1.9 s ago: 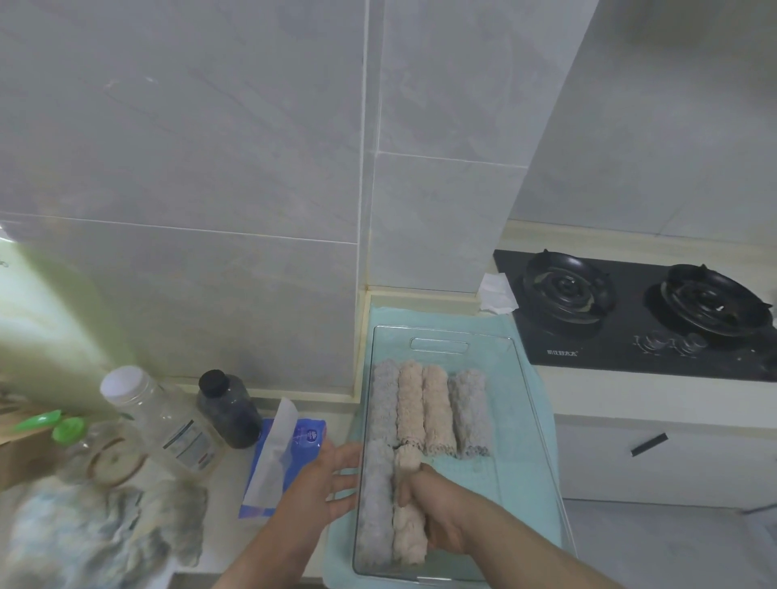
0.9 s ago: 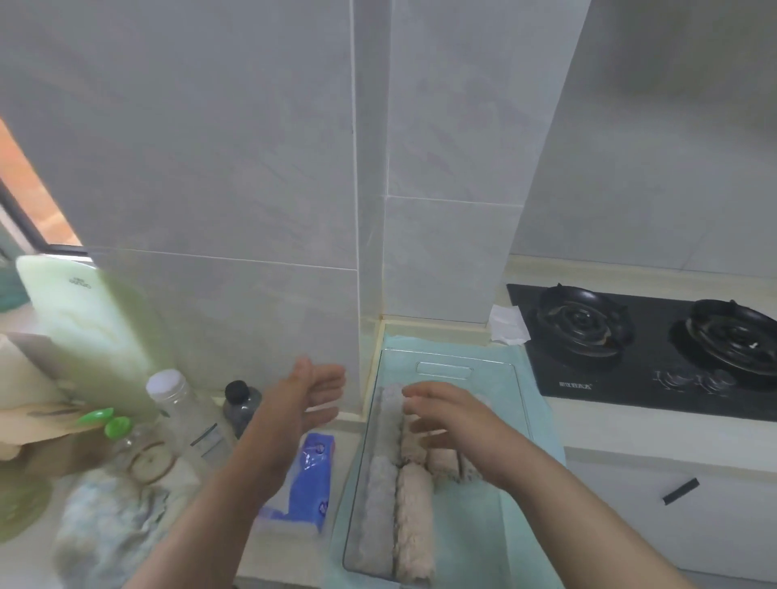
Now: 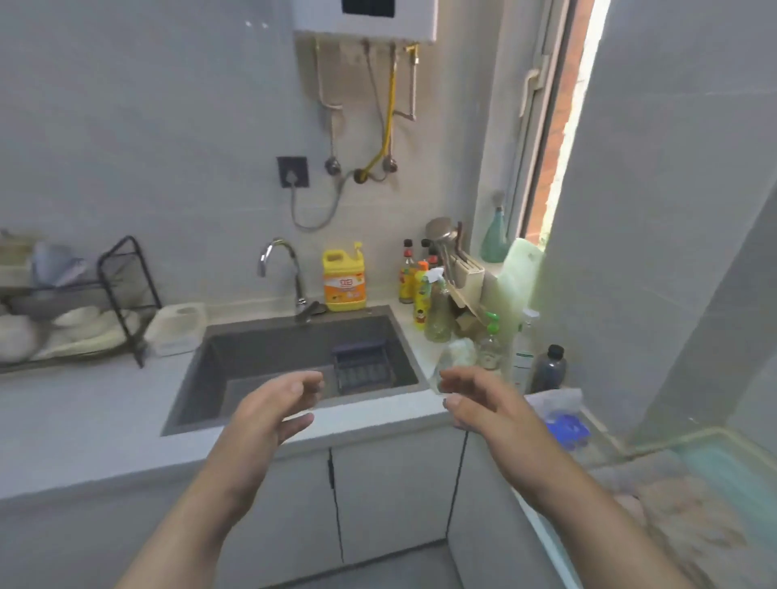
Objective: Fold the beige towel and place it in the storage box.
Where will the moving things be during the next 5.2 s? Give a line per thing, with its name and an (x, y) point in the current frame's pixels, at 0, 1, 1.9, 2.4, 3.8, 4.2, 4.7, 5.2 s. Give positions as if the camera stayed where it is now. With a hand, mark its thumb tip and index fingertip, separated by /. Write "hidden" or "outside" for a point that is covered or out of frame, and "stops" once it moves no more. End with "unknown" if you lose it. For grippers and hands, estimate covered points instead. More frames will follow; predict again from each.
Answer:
beige textured towel: hidden outside outside outside outside outside (8, 460) (16, 450)
left hand: (300, 391)/(323, 379) outside outside outside outside outside outside outside
right hand: (447, 401)/(433, 376) outside outside outside outside outside (68, 386)/(84, 370) (46, 433)/(72, 425)

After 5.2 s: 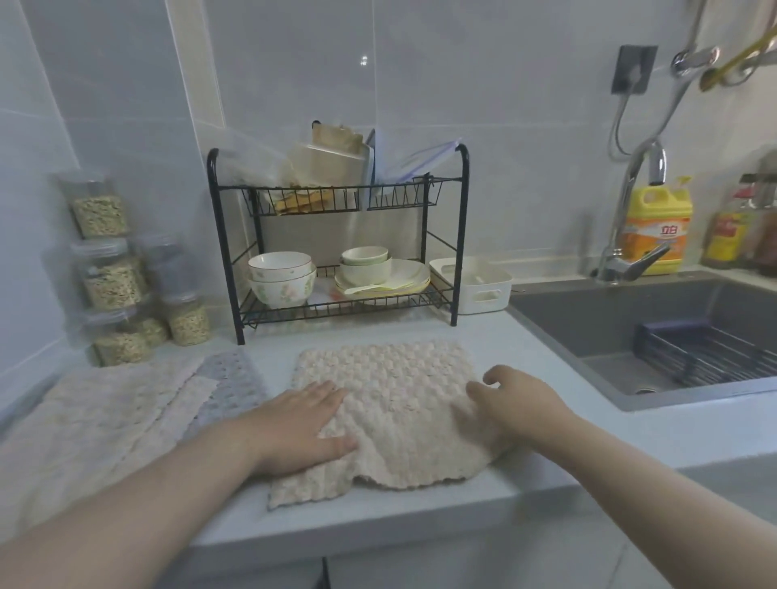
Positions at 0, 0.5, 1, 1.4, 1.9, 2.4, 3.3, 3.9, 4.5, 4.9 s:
beige textured towel: (398, 415) (405, 419) (394, 429) (398, 430) (400, 423) (401, 440) (401, 439) (404, 441) (394, 446) (344, 462)
left hand: (358, 442)/(349, 382) (367, 417)/(356, 361) (349, 363)/(352, 350) (309, 349)/(314, 354) (295, 365)/(308, 369) (288, 481)/(287, 486) (365, 470)/(344, 402) (357, 456)/(356, 410) (306, 433)/(300, 411) (281, 453)/(269, 466)
right hand: (476, 382)/(485, 379) (477, 391)/(478, 366) (436, 348)/(440, 362) (454, 339)/(451, 341) (500, 360)/(490, 364) (529, 449)/(513, 436) (450, 428)/(450, 397) (506, 401)/(505, 382) (467, 353)/(456, 337) (334, 401)/(330, 388)

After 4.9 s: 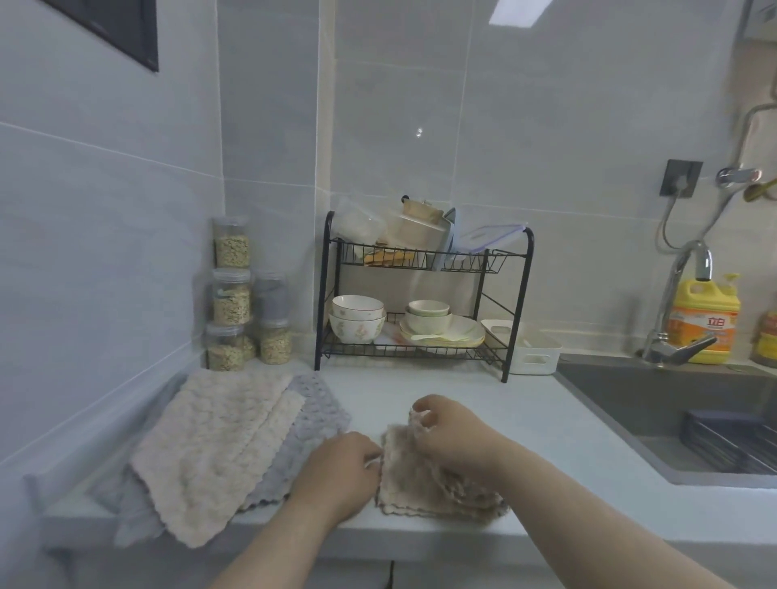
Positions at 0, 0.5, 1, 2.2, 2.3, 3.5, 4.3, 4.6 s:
beige textured towel: (425, 479) (408, 474) (425, 468) (446, 427) (449, 427) (457, 431) stops
left hand: (370, 463)/(357, 474) (370, 458)/(373, 468) (360, 436)/(378, 444) (413, 429)/(420, 419) (416, 431)/(424, 420) (407, 436)/(427, 421) (432, 457)/(428, 408) (418, 446)/(416, 419)
right hand: (422, 425)/(414, 415) (419, 447)/(396, 410) (438, 411)/(422, 396) (461, 443)/(466, 435) (472, 442)/(470, 434) (492, 452)/(473, 422) (490, 460)/(478, 425) (491, 449)/(485, 424)

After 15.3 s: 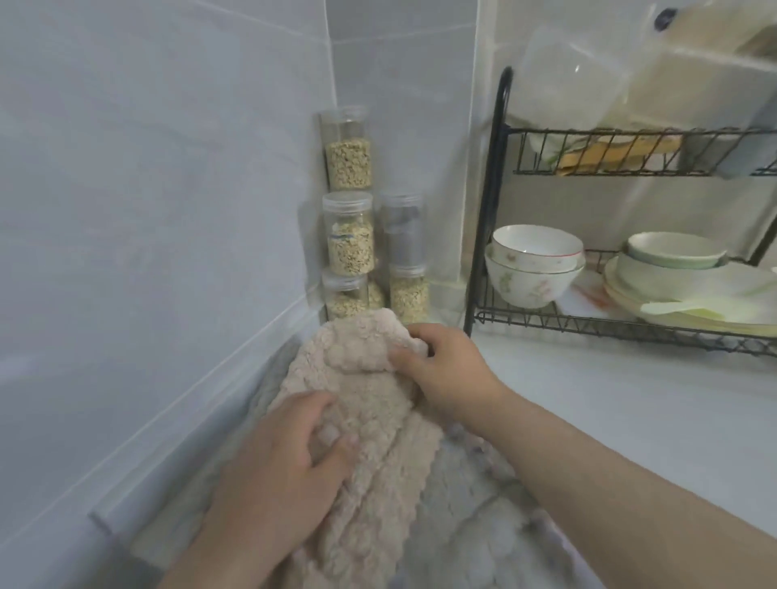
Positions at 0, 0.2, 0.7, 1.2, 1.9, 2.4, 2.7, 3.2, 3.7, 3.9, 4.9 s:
beige textured towel: (362, 437) (352, 477) hidden outside outside (723, 555) outside outside outside outside outside
left hand: (356, 427)/(344, 382) (354, 369)/(329, 299) unknown
right hand: (387, 347)/(387, 347) (414, 340)/(406, 342) unknown

